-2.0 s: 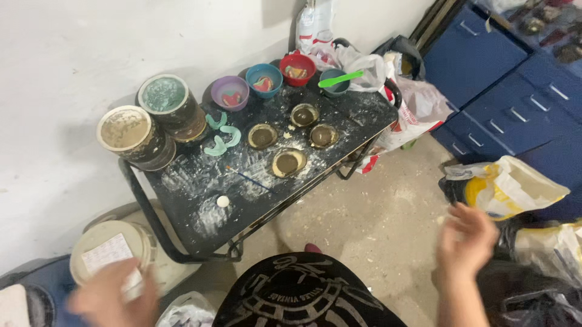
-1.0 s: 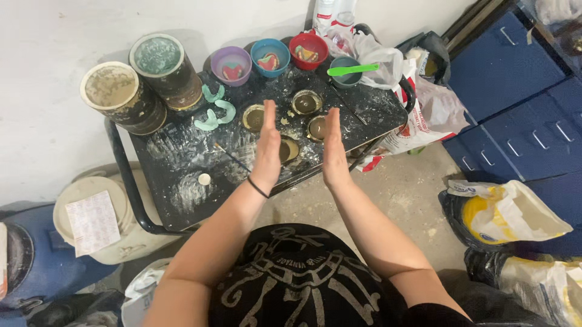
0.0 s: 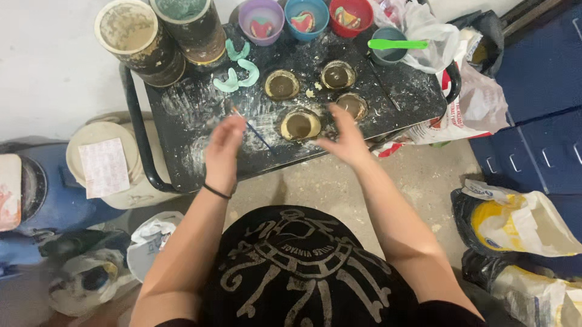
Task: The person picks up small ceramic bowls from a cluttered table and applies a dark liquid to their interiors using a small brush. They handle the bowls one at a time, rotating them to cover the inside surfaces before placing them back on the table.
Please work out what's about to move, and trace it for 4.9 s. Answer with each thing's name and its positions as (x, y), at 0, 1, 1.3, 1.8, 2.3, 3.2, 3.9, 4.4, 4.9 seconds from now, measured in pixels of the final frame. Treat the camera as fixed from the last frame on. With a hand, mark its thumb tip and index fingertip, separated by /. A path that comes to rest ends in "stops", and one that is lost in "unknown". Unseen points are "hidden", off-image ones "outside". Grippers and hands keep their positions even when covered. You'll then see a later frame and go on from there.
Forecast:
small brass-colored bowl with plaster residue: (282, 85) (298, 92) (373, 116) outside outside (463, 91) (341, 132) (293, 85) (294, 87)
left hand: (240, 133)/(236, 120) (291, 129)/(279, 82) (363, 144)/(368, 86) (479, 141)/(504, 105) (460, 141)/(472, 109) (431, 128)/(463, 72) (343, 154)/(343, 108) (296, 104)/(285, 66) (355, 127)/(352, 89)
right hand: (316, 143)/(333, 102) (305, 119)/(304, 68) (376, 135)/(382, 96) (573, 91)/outside (574, 79)/outside (447, 96)/(457, 67) (335, 136)/(336, 109) (370, 154)/(377, 139) (393, 154)/(394, 141)

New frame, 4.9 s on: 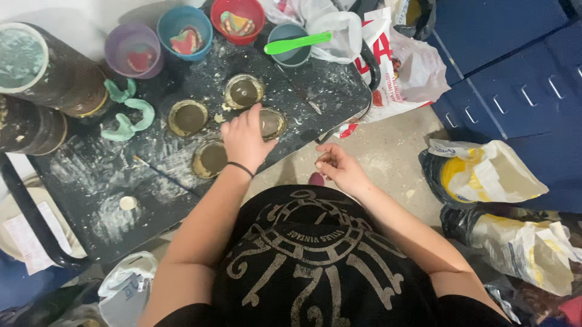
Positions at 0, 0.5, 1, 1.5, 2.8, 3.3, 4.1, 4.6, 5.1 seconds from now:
small brass-colored bowl with plaster residue: (269, 124) (413, 76) (478, 31) (483, 30) (458, 39) (350, 131) (356, 191) (348, 170) (292, 142)
left hand: (275, 144)/(258, 105) (386, 124)/(418, 78) (383, 145)/(400, 117) (388, 144)/(404, 116) (377, 135)/(392, 104) (355, 161)/(322, 85) (340, 206)/(337, 123) (345, 190)/(347, 128) (302, 159)/(283, 151)
right hand: (320, 164)/(319, 148) (418, 81)/(422, 55) (485, 37)/(498, 10) (498, 29)/outside (461, 38)/(484, 14) (351, 137)/(351, 105) (342, 170)/(340, 164) (466, 65)/(465, 64) (417, 60)/(431, 38)

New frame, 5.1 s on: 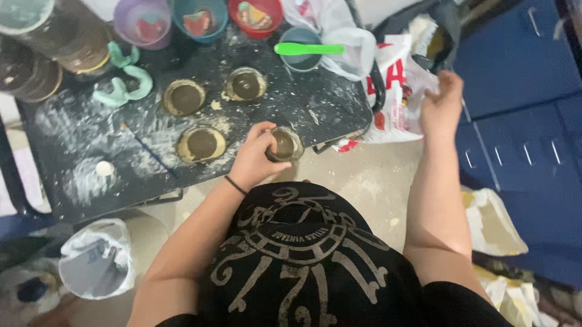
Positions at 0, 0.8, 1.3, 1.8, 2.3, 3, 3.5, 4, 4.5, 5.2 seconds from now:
small brass-colored bowl with plaster residue: (284, 144) (261, 126) stops
small brass-colored bowl with plaster residue: (246, 84) (250, 83) (379, 102) (508, 58) (506, 66) (513, 54) (341, 125) (276, 140) (458, 79) (517, 65)
left hand: (290, 164)/(272, 151) (248, 106)/(241, 53) (342, 125)/(388, 84) (364, 154)/(398, 125) (382, 156)/(417, 128) (379, 149)/(407, 120) (330, 147)/(344, 86) (279, 167)/(263, 100) (290, 175)/(291, 121) (344, 167)/(359, 118)
right hand: (424, 93)/(442, 74) (326, 121)/(323, 109) (361, 107)/(366, 85) (513, 76)/(529, 42) (498, 68)/(529, 50) (507, 61)/(529, 42) (336, 119)/(341, 83) (275, 137)/(274, 104) (457, 86)/(478, 65) (535, 59)/(550, 41)

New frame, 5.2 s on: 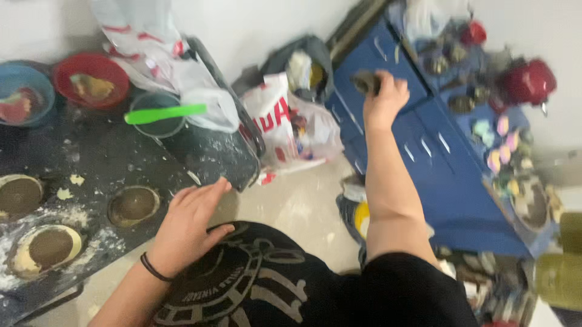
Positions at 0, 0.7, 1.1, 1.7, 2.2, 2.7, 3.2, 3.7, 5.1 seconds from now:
small brass-colored bowl with plaster residue: (366, 83) (194, 192) (106, 240) (71, 272) (94, 143) stops
brass-colored bowl with yellow plaster lining: (47, 249) (47, 249) (47, 249) (47, 249) (47, 249) (47, 249) (47, 249) (47, 249) (38, 236)
thin blue paintbrush: outside outside outside outside outside outside outside (108, 283) (67, 239)
left hand: (230, 217)/(225, 169) (190, 216)/(165, 164) (120, 268)/(55, 214) (87, 301)/(36, 247) outside outside outside outside (10, 300)/outside
right hand: (378, 75)/(382, 61) (195, 189)/(185, 148) (108, 238)/(94, 195) (111, 280)/(40, 241) (120, 155)/(68, 123) (2, 278)/(1, 276) outside (85, 265)/(88, 254) (48, 271)/(43, 231)

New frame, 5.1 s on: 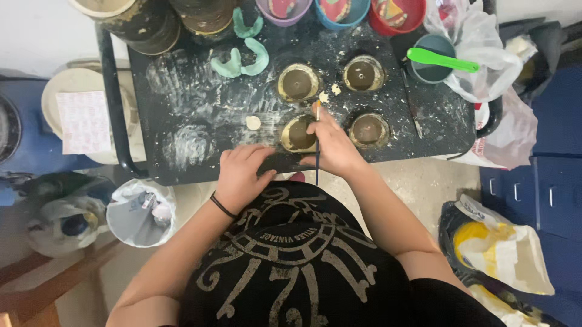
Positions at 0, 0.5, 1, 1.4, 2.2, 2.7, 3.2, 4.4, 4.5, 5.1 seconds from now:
brass-colored bowl with yellow plaster lining: (300, 134) (255, 137) (187, 134) (198, 137) (200, 149) (226, 149) (228, 149) (183, 145) (187, 145) (216, 148)
thin blue paintbrush: (317, 145) (280, 152) (307, 148) (267, 150) (273, 143) (232, 160) (234, 167) (266, 142) (267, 142) (232, 174)
left hand: (274, 170)/(273, 150) (241, 158)/(241, 105) (150, 118)/(210, 109) (168, 120)/(217, 125) (174, 132)/(206, 134) (203, 131)/(221, 128) (206, 130)/(225, 130) (163, 127)/(185, 131) (166, 128)/(190, 127) (193, 132)/(216, 121)
right hand: (301, 163)/(311, 132) (238, 166)/(269, 130) (282, 134)/(283, 130) (255, 141)/(255, 135) (255, 136)/(257, 133) (197, 157)/(200, 155) (203, 164)/(205, 166) (253, 136)/(254, 132) (253, 136)/(253, 132) (202, 159)/(206, 162)

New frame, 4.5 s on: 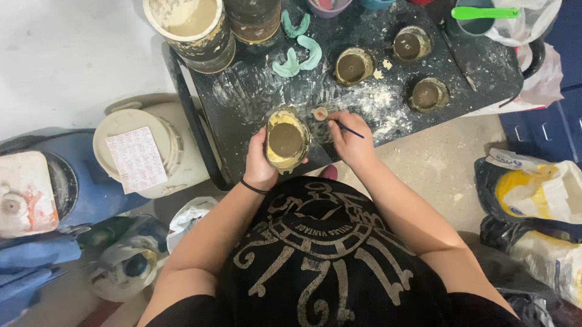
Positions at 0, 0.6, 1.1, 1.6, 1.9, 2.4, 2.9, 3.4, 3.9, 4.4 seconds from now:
brass-colored bowl with yellow plaster lining: (286, 140) (296, 143) (297, 141) (296, 139) (298, 139) (299, 140) (300, 143) (302, 142) (289, 132) (287, 126)
thin blue paintbrush: (342, 125) (340, 154) (342, 147) (344, 154) (345, 148) (340, 157) (330, 169) (345, 162) (383, 114) (347, 119)
left hand: (270, 127)/(288, 122) (276, 132)/(292, 117) (278, 128)/(295, 114) (276, 126)/(294, 113) (277, 125)/(294, 115) (282, 126)/(298, 121) (287, 128)/(304, 126) (295, 125)/(309, 120) (272, 120)/(289, 112) (273, 135)/(273, 99)
right hand: (331, 122)/(330, 119) (319, 144)/(318, 147) (322, 145)/(318, 145) (322, 154)/(317, 160) (318, 148)/(314, 151) (312, 155)/(304, 150) (307, 160)/(299, 156) (316, 167)/(314, 169) (356, 112)/(348, 111) (334, 116)/(333, 114)

